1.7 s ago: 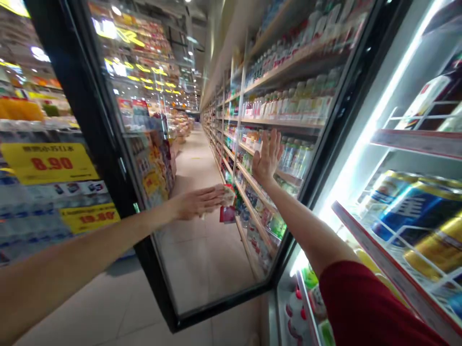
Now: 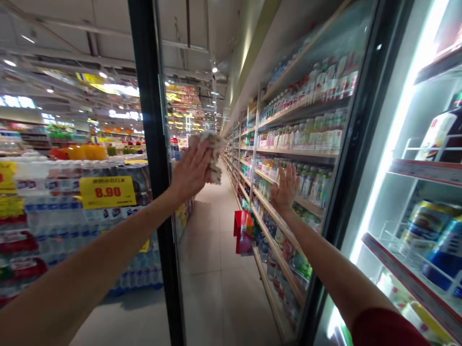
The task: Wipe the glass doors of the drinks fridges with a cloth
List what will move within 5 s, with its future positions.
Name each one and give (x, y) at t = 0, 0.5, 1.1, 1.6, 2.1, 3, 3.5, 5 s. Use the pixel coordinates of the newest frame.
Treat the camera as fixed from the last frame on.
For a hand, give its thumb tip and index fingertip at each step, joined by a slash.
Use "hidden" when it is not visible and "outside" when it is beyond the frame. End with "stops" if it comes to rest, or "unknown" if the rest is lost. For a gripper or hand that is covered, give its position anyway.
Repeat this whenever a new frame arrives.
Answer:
crumpled beige cloth: (209, 154) (232, 169) (236, 189) (235, 183) (227, 194) (257, 220) (247, 224) (257, 201)
glass fridge door with dark frame: (247, 173) (252, 172) (250, 180) (247, 172) (238, 168) stops
left hand: (214, 186)/(222, 168) (225, 186)/(234, 171) (230, 203)/(242, 189) (230, 208)/(242, 195) (211, 227)/(208, 209) (210, 238)/(209, 223) stops
right hand: (274, 184)/(280, 168) (274, 184)/(280, 168) (275, 184)/(280, 168) (276, 184)/(280, 168) (216, 212)/(216, 197) (259, 232)/(259, 217) (254, 235)/(249, 221) (248, 214)/(252, 200)

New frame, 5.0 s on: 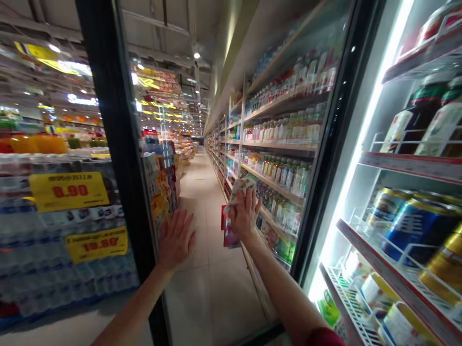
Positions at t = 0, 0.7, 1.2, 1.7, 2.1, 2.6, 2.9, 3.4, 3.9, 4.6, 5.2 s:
crumpled beige cloth: (242, 194) (240, 208) (261, 202) (277, 185) (270, 180) (306, 173) (262, 169) (302, 160) (305, 160) (262, 161) (253, 172)
glass fridge door with dark frame: (220, 161) (224, 157) (225, 157) (227, 164) (226, 170) (229, 174) (228, 176) (238, 177) (229, 173) stops
left hand: (195, 231)/(192, 216) (194, 230)/(192, 215) (194, 231)/(192, 216) (192, 231)/(191, 216) (192, 232)/(191, 216) (199, 206)/(195, 187) (197, 205)/(194, 186) stops
right hand: (233, 208)/(237, 193) (243, 218)/(241, 204) (260, 211)/(261, 198) (265, 195)/(269, 183) (262, 191)/(264, 179) (284, 179)/(292, 168) (262, 181)/(262, 169) (283, 170)/(289, 158) (283, 168)/(290, 155) (252, 177)/(251, 164) (252, 188)/(252, 175)

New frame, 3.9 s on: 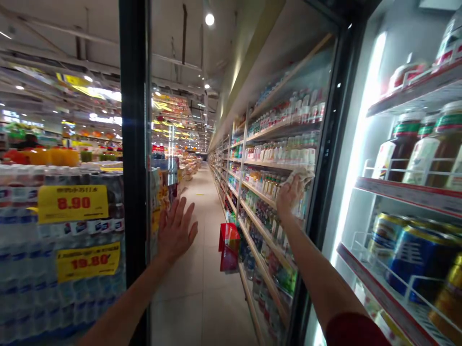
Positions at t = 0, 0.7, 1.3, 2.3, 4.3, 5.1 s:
crumpled beige cloth: (299, 182) (259, 182) (250, 192) (197, 226) hidden outside
left hand: (194, 222)/(193, 204) (192, 222)/(192, 205) (191, 222)/(192, 205) (175, 228)/(176, 209) unknown
right hand: (279, 188)/(286, 177) (249, 197)/(248, 184) (249, 208)/(249, 195) (208, 227)/(197, 220) unknown

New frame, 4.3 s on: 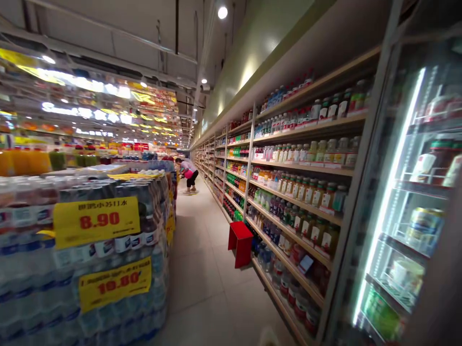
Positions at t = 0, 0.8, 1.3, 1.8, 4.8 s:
crumpled beige cloth: hidden outside outside (449, 242) outside

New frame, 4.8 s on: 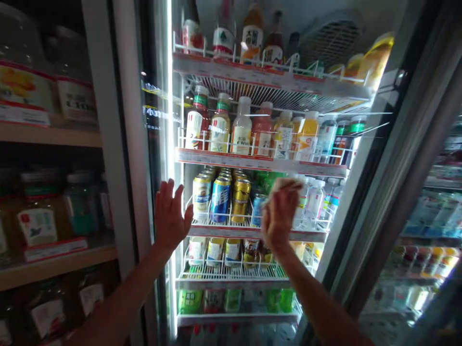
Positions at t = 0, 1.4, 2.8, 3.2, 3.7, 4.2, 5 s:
crumpled beige cloth: (287, 190) (173, 262) (313, 150) (289, 143) (236, 142) (194, 112) (236, 93)
left hand: (190, 205)/(180, 186) (164, 269)/(161, 250) (211, 215)/(213, 196) (256, 190)/(260, 165) (234, 144)/(240, 120) (224, 129)/(221, 98) (259, 115)/(263, 86)
right hand: (269, 209)/(271, 190) (193, 264)/(170, 258) (295, 177)/(301, 157) (285, 167)/(288, 145) (323, 172)/(329, 154) (319, 177)/(327, 158) (324, 180)/(338, 160)

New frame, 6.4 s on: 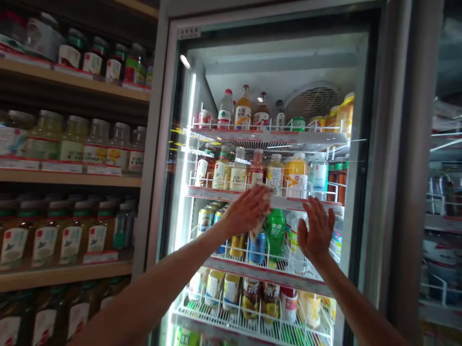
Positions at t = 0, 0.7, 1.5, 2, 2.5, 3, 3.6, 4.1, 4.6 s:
crumpled beige cloth: (261, 205) (258, 201) (255, 197) (264, 181) (314, 178) (340, 227) (349, 263) (332, 250) (276, 225)
right hand: (301, 219)/(304, 203) (302, 220)/(305, 204) (303, 220)/(307, 204) (319, 230)/(323, 214) (372, 255)/(382, 236) (344, 252)/(352, 230) (332, 271)/(337, 256) (320, 273)/(321, 256) (277, 238)/(271, 221)

